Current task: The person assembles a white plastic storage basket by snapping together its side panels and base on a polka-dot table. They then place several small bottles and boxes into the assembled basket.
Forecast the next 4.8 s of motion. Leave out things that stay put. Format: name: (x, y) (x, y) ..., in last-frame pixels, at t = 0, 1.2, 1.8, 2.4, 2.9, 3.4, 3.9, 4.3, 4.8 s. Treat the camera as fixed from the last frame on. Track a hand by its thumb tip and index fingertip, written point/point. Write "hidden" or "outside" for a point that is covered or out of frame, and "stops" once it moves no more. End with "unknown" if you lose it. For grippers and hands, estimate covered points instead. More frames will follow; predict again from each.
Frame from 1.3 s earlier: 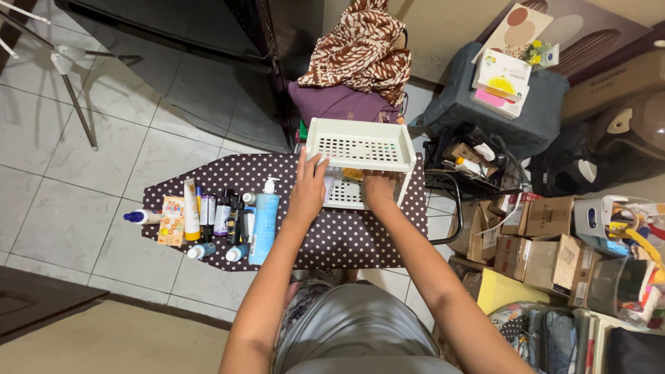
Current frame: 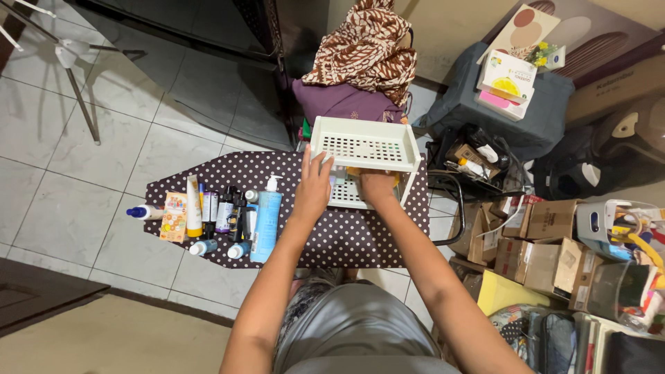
yellow-orange bottle: (359, 172) (369, 180) (371, 184) stops
left hand: (326, 180)/(332, 159) (324, 181)/(332, 161) (319, 179)/(335, 160) (321, 182)/(334, 162) (319, 180)/(332, 163) (315, 182)/(332, 163) stops
right hand: (362, 178)/(366, 160) (358, 183)/(350, 171) (362, 189)/(354, 180) (341, 196)/(328, 184) (330, 207)/(327, 180) (341, 187)/(348, 172) (337, 178)/(344, 168) (354, 195)/(356, 177) (332, 193)/(343, 184)

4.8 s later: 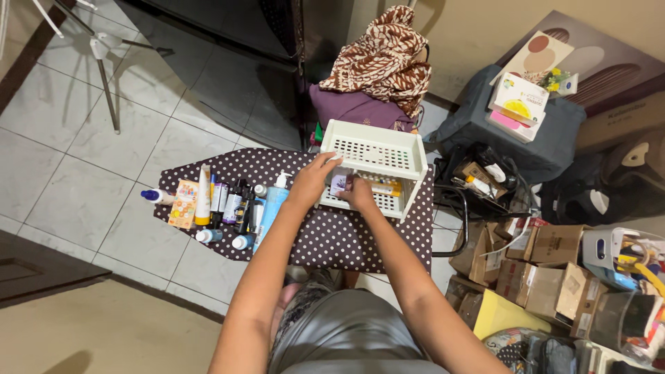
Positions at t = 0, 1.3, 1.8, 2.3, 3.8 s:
left hand: (319, 177)/(340, 159) (296, 187)/(308, 167) (233, 208)/(233, 204) (258, 213)/(244, 200) (282, 197)/(278, 188)
right hand: (336, 195)/(348, 187) (382, 175)/(379, 160) stops

